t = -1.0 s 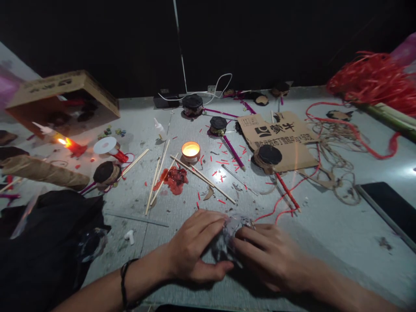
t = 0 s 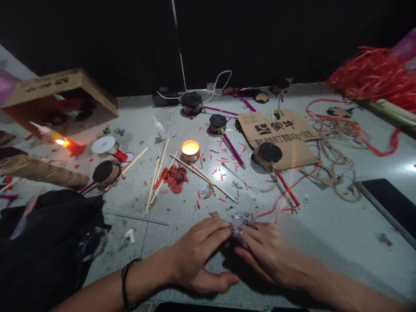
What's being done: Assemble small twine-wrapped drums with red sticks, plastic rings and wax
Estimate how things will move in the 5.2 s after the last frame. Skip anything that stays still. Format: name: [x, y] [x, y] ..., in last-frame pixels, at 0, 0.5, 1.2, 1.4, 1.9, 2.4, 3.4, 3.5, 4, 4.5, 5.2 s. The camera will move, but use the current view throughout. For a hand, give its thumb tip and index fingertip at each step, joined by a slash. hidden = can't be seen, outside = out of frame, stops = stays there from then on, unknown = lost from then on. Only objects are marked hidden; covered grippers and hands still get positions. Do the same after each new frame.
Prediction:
clear plastic ring: [240, 230] [239, 231] [239, 232] [239, 232] [239, 232] [239, 233] [247, 240] [247, 240] [244, 239] [255, 248] [249, 250]
left hand: [240, 291]/[242, 232] [241, 293]/[239, 232] [242, 295]/[242, 234] [242, 296]/[243, 236] [243, 298]/[243, 237] [243, 299]/[243, 240] [239, 302]/[242, 236] [239, 305]/[242, 236] [238, 305]/[242, 237] [221, 247]/[227, 262] [223, 253]/[225, 271]
right hand: [241, 248]/[236, 248] [237, 248]/[233, 247] [237, 246]/[230, 245] [236, 246]/[230, 246] [236, 245]/[230, 246] [235, 245]/[230, 248] [245, 256]/[237, 253] [245, 255]/[239, 256] [241, 255]/[235, 252] [246, 268]/[245, 270] [242, 267]/[241, 270]

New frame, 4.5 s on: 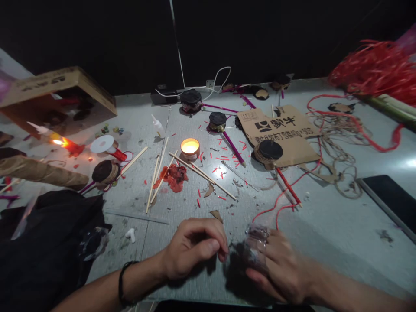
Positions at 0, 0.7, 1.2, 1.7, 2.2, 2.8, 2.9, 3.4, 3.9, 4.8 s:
clear plastic ring: [256, 246] [250, 248] [249, 253] [243, 252] [242, 248] [241, 249] [241, 249] [244, 250] [241, 247] [243, 247]
left hand: [222, 246]/[228, 260] [224, 252]/[226, 270] [224, 248]/[225, 265] [231, 255]/[249, 255] [231, 255]/[250, 250] [230, 258]/[252, 253] [230, 258]/[251, 253] [231, 259]/[249, 255] [230, 259]/[247, 259] [230, 262]/[253, 259]
right hand: [247, 266]/[246, 268] [243, 265]/[241, 268] [239, 272]/[241, 273] [242, 273]/[243, 276] [241, 269]/[242, 274] [240, 268]/[241, 274] [240, 269]/[240, 274] [248, 275]/[241, 275] [241, 263]/[241, 272] [241, 261]/[242, 270]

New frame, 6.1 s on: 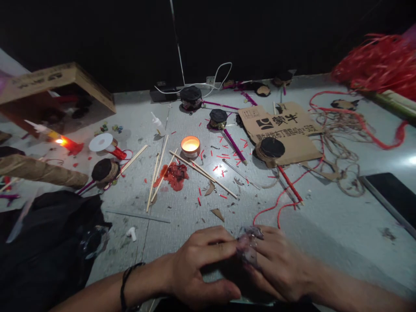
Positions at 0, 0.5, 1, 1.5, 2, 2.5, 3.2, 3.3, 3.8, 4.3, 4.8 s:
left hand: [243, 309]/[255, 256] outside/[255, 254] outside/[255, 253] outside/[249, 247] outside/[250, 250] [223, 300]/[253, 251] outside/[251, 252] outside/[253, 253] outside/[250, 242] outside/[253, 253] outside/[250, 250]
right hand: [247, 257]/[246, 268] [247, 261]/[246, 270] [249, 263]/[240, 268] [251, 272]/[240, 272] [251, 264]/[238, 264] [249, 263]/[236, 264] [254, 279]/[245, 286] [259, 281]/[246, 288] [256, 278]/[245, 281] [250, 280]/[241, 275] [252, 266]/[241, 267]

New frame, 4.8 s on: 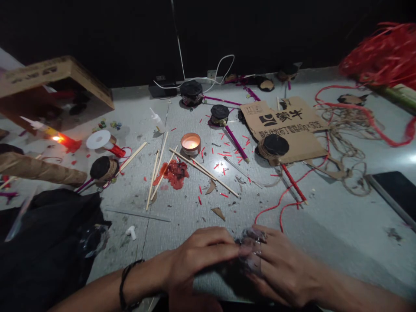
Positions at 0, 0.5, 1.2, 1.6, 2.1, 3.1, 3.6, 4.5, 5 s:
clear plastic ring: [252, 251] [253, 252] [255, 254] [256, 255] [255, 252] [245, 242] [232, 237] [231, 237] [234, 233]
left hand: outside/[253, 254] outside/[256, 256] outside/[262, 259] [220, 308]/[259, 254] outside/[254, 252] [225, 253]/[226, 263] [237, 257]/[239, 223] [240, 268]/[242, 219] [237, 260]/[235, 213]
right hand: [255, 269]/[243, 268] [250, 265]/[242, 269] [250, 267]/[243, 270] [247, 267]/[245, 273] [244, 265]/[240, 268] [243, 261]/[240, 260] [236, 253]/[237, 252] [243, 256]/[232, 246] [251, 246]/[249, 232]

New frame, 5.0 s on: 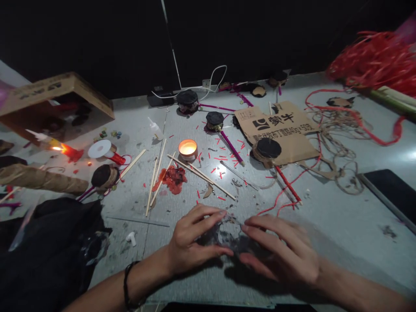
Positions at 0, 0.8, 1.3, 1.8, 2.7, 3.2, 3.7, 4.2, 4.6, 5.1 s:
clear plastic ring: [229, 235] [230, 235] [232, 226] [227, 241] [216, 232] [221, 234] [225, 230] [224, 242] [223, 242] [222, 244]
left hand: [233, 261]/[229, 214] [232, 263]/[228, 213] [225, 235]/[226, 209] [225, 230]/[237, 224] [220, 221]/[228, 223] [224, 225]/[230, 222] [224, 242]/[227, 208] [232, 253]/[233, 222] [238, 256]/[230, 225] [230, 258]/[234, 232]
right hand: [246, 247]/[244, 233] [242, 248]/[236, 225] [259, 226]/[244, 210] [237, 243]/[228, 242] [243, 225]/[234, 222] [249, 228]/[239, 224] [246, 227]/[234, 218] [235, 246]/[240, 240] [232, 235]/[236, 241] [237, 237]/[241, 244]

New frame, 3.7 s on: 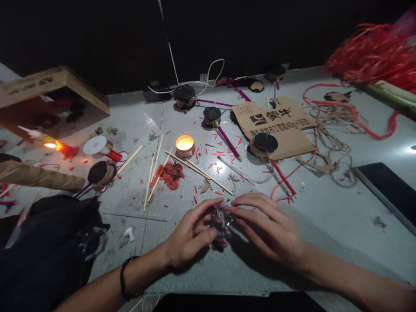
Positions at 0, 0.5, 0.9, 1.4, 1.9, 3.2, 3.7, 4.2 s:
clear plastic ring: [222, 224] [220, 235] [219, 236] [218, 238] [215, 247] [211, 247] [210, 223] [213, 225]
left hand: [220, 235]/[223, 202] [228, 246]/[229, 215] [234, 248]/[226, 218] [226, 251]/[230, 225] [219, 271]/[229, 243] [221, 284]/[235, 241] [220, 237]/[222, 203] [221, 238]/[226, 208]
right hand: [242, 220]/[230, 212] [231, 238]/[235, 232] [228, 229]/[232, 234] [233, 230]/[237, 237] [238, 243]/[236, 247] [248, 224]/[249, 243] unknown

